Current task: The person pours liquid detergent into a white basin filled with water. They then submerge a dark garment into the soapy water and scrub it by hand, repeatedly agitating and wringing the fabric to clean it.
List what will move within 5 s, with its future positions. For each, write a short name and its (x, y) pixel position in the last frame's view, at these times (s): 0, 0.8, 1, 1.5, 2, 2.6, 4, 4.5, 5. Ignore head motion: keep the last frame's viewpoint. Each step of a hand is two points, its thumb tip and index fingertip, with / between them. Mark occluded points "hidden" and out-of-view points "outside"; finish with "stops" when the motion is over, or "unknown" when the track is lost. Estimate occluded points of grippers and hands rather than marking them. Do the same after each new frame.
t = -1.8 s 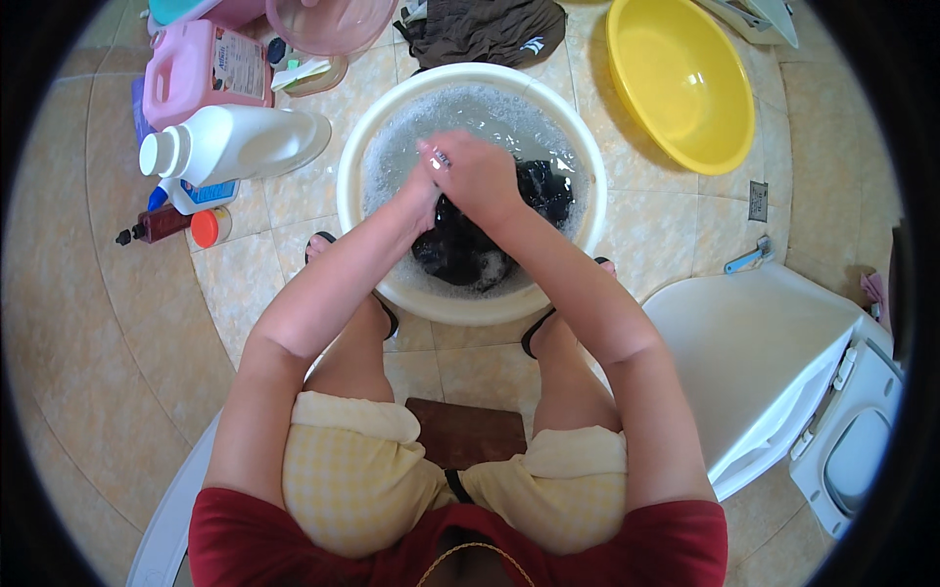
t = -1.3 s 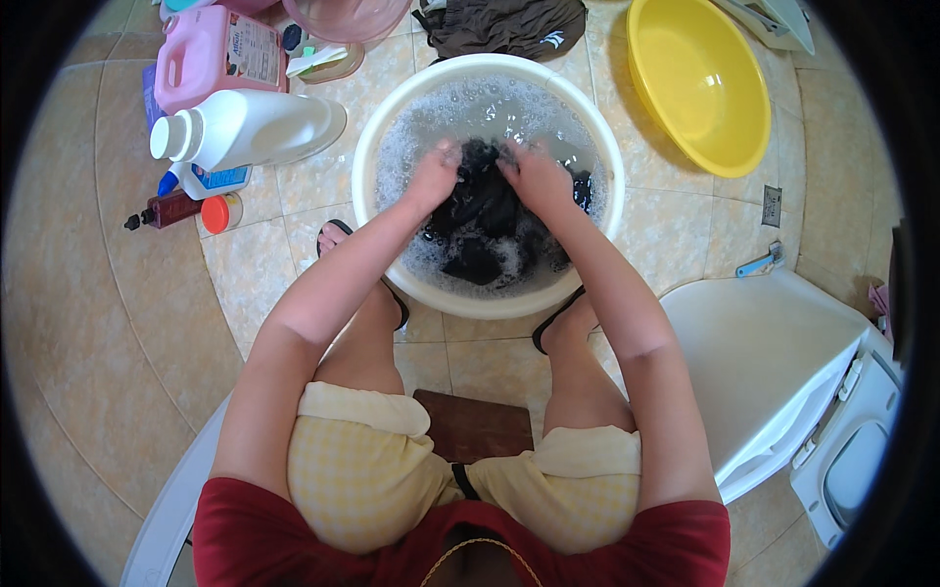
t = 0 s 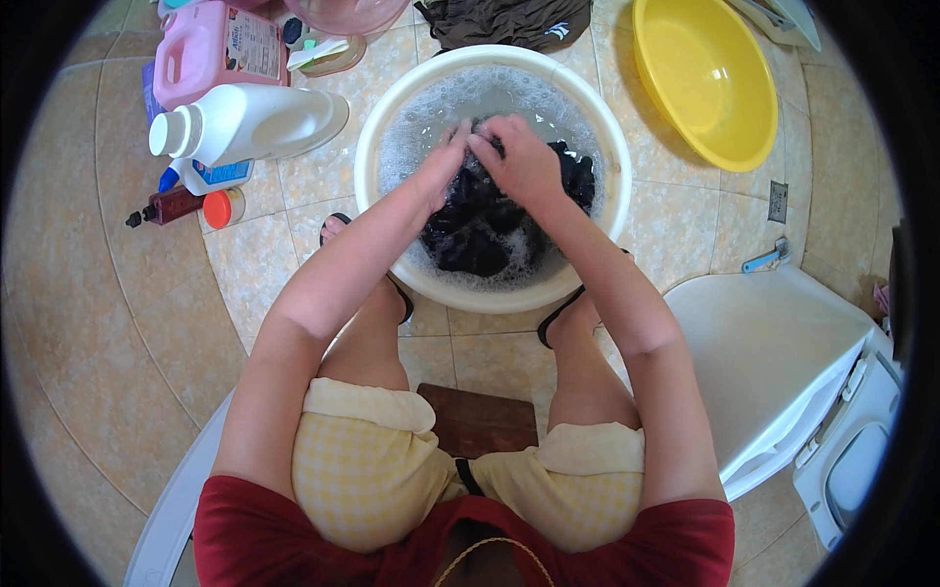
black garment: (492, 203) (488, 189) (489, 199) (506, 193) (488, 193) (504, 192) (513, 183) (493, 182) (513, 184)
left hand: (469, 127)/(471, 126) (463, 128)/(475, 136) (464, 134)/(466, 135) (464, 118)/(491, 126) (463, 136)/(461, 137) (468, 120)/(493, 131) (465, 120)/(492, 131) (467, 131)/(468, 131) (476, 111)/(500, 123)
right hand: (477, 144)/(486, 139) (507, 136)/(516, 129) (497, 142)/(505, 134) (413, 162)/(429, 161) (501, 146)/(517, 136) (421, 158)/(436, 154) (428, 192)/(437, 181) (510, 127)/(524, 104) (445, 160)/(453, 155)

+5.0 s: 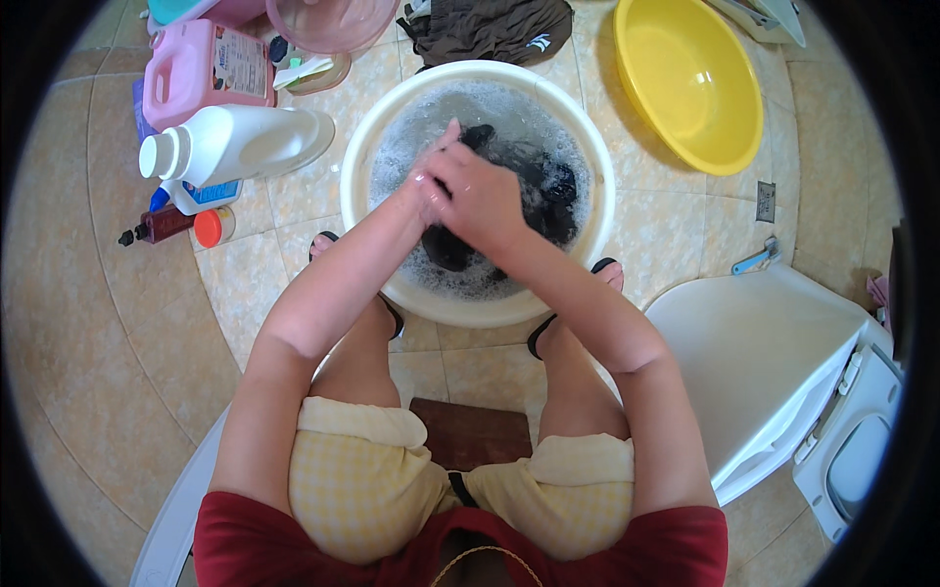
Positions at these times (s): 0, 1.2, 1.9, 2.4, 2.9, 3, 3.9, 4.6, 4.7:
black garment: (496, 198) (486, 191) (476, 202) (489, 189) (474, 179) (469, 183) (477, 204) (476, 203) (480, 197)
left hand: (458, 126)/(483, 136) (445, 123)/(471, 128) (457, 145)/(466, 149) (445, 118)/(479, 119) (427, 137)/(448, 141) (435, 141)/(441, 142) (452, 133)/(472, 144) (435, 119)/(448, 125) (434, 123)/(452, 127)
right hand: (427, 177)/(436, 172) (406, 192)/(413, 184) (488, 171)/(486, 152) (396, 190)/(409, 185) (509, 113)/(528, 101) (489, 145)/(505, 121) (452, 118)/(464, 122) (414, 175)/(424, 167) (392, 191)/(409, 187)

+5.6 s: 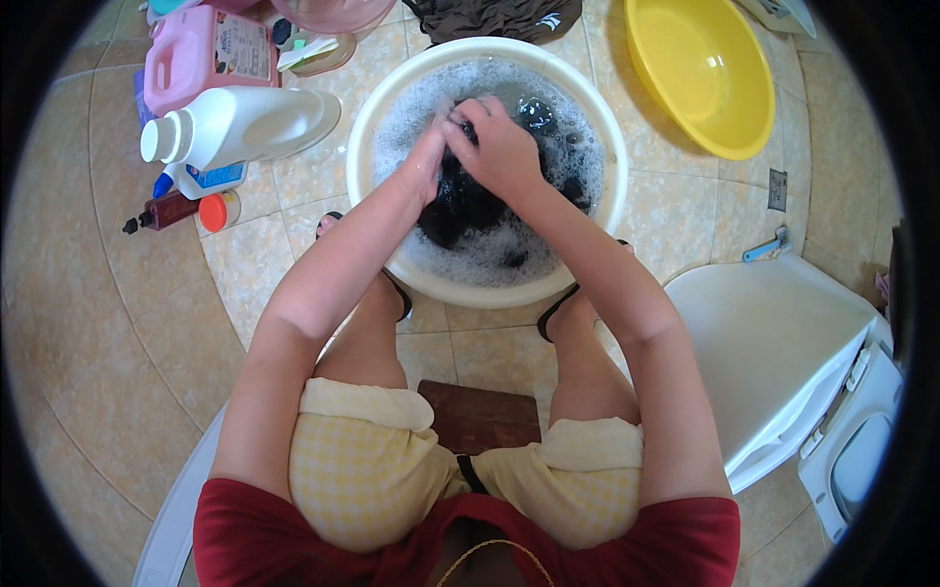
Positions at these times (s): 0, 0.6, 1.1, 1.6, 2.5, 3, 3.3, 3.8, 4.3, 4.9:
black garment: (482, 185) (483, 181) (498, 167) (500, 155) (501, 172) (485, 175) (499, 177) (493, 210) (496, 204) (501, 202)
left hand: (449, 101)/(466, 115) (467, 109)/(479, 111) (509, 164)/(516, 119) (451, 146)/(449, 138) (450, 93)/(487, 114) (478, 125)/(483, 124) (482, 181)/(477, 128) (467, 214)/(481, 164) (480, 169)/(482, 151) (478, 170)/(480, 156)
right hand: (452, 132)/(463, 119) (484, 90)/(491, 98) (509, 160)/(514, 142) (558, 103)/(565, 94) (435, 174)/(445, 165) (491, 103)/(505, 93) (514, 147)/(539, 142) (505, 214)/(519, 188) (552, 71)/(559, 56) (595, 67)/(605, 69)

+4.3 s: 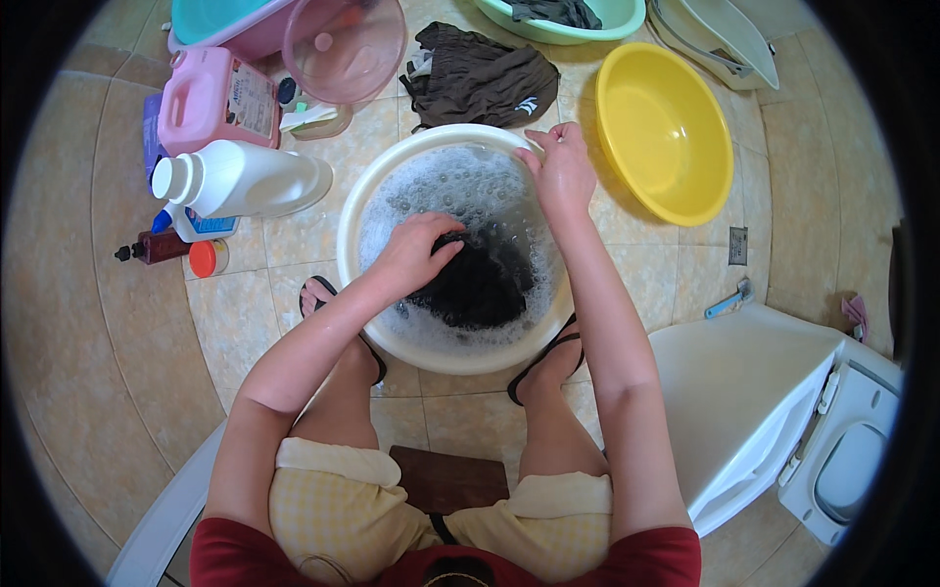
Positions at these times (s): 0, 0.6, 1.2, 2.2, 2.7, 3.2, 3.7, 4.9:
black garment: (470, 279) (475, 277) (469, 282) (447, 248) (471, 245) (470, 259) (454, 256) (475, 263)
left hand: (457, 247)/(460, 230) (456, 247)/(458, 234) (456, 246)/(458, 233) (435, 193)/(431, 191) (453, 232)/(467, 197) (438, 185)/(457, 190) (445, 185)/(443, 191) (456, 191)/(477, 209)
right hand: (526, 156)/(533, 141) (565, 152)/(573, 154) (628, 226)/(643, 223) (471, 231)/(470, 211) (480, 226)/(489, 195) (428, 220)/(431, 215) (457, 169)/(458, 180) (406, 222)/(423, 228)

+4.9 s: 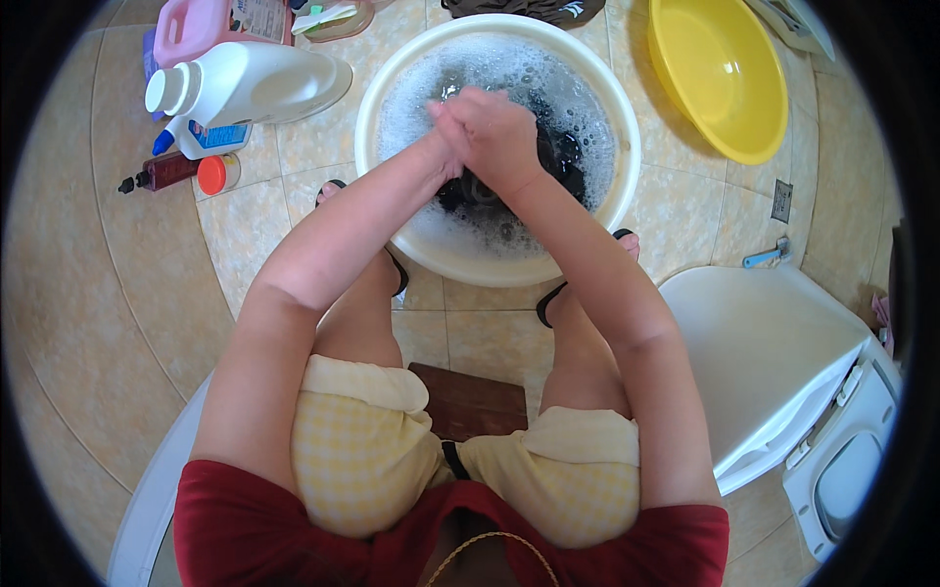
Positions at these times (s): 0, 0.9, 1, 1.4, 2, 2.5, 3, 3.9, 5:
left hand: (491, 88)/(514, 110) (481, 100)/(488, 104) (490, 96)/(509, 106) (484, 96)/(506, 113) (465, 109)/(473, 113) (485, 80)/(512, 98) (467, 100)/(475, 88) (491, 89)/(508, 103) (492, 81)/(514, 102)
right hand: (435, 114)/(455, 121) (469, 119)/(467, 113) (437, 134)/(441, 134) (453, 91)/(469, 103) (511, 122)/(512, 110) (424, 133)/(443, 137) (515, 120)/(518, 103) (433, 115)/(452, 119) (444, 109)/(461, 110)

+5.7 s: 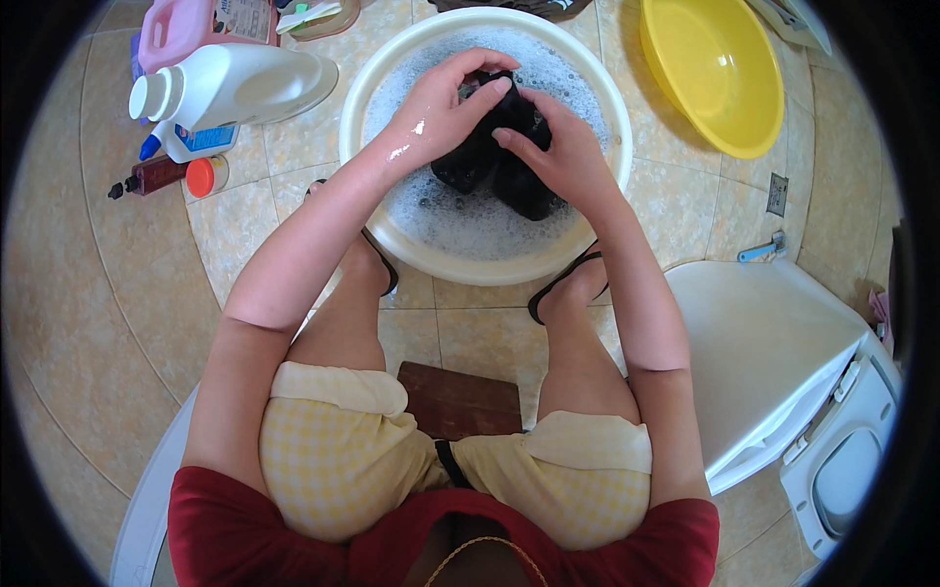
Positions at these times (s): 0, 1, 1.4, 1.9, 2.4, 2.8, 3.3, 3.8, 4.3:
black garment: (496, 147) (499, 142) (501, 161) (486, 166) (484, 166) (504, 153) (494, 157) (498, 166) (491, 174)
left hand: (499, 84)/(510, 66) (482, 106)/(460, 96) (468, 82)/(481, 92) (473, 88)/(486, 106) (473, 107)/(471, 96) (475, 67)/(490, 93) (472, 81)/(476, 92) (471, 81)/(481, 91) (479, 95)/(496, 106)
right hand: (511, 126)/(523, 94) (529, 103)/(539, 79) (472, 118)/(482, 99) (488, 82)/(499, 83) (496, 119)/(503, 98) (422, 130)/(438, 129) (500, 83)/(518, 74) (460, 119)/(472, 109) (479, 77)/(485, 85)

